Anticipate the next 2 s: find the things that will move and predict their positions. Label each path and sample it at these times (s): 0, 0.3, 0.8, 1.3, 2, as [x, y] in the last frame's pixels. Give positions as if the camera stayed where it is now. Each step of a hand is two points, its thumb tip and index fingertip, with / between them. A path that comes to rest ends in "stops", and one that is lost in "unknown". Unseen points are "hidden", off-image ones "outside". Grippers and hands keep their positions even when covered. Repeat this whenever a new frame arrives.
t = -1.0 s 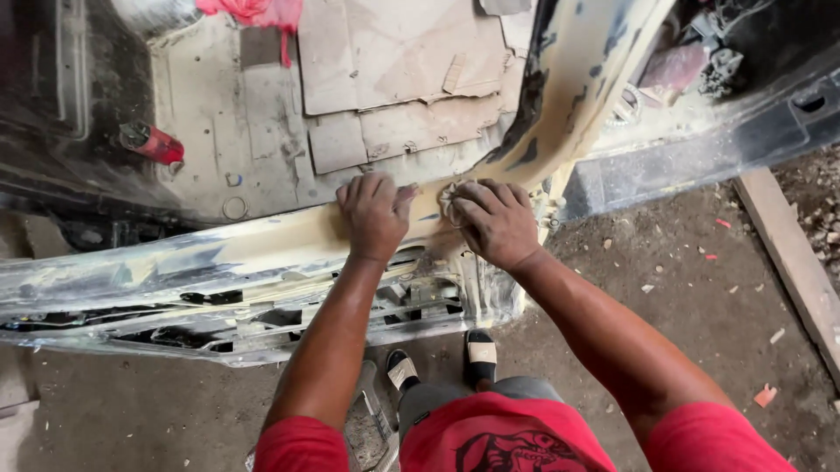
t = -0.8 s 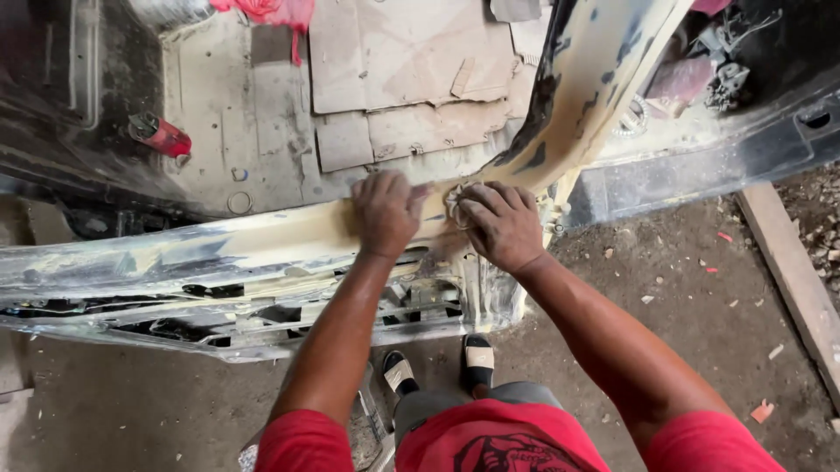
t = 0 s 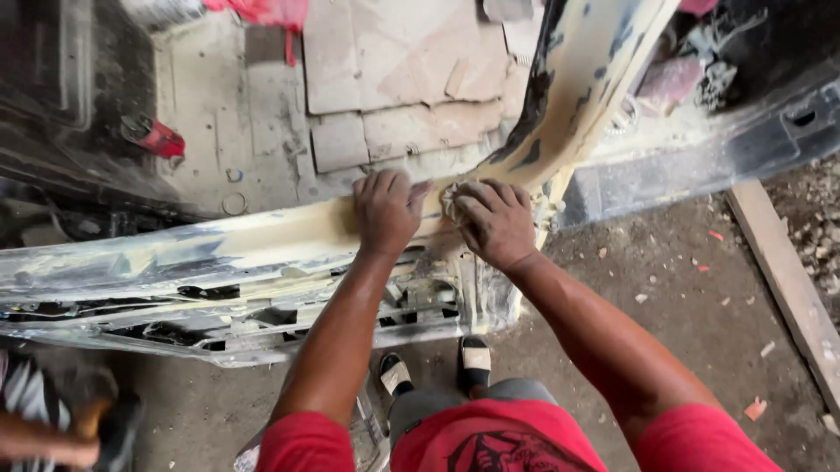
left hand: [425, 184]/[409, 176] [443, 180]/[417, 184] [436, 177]/[416, 173] [431, 182]/[409, 184] [438, 180]/[412, 186]

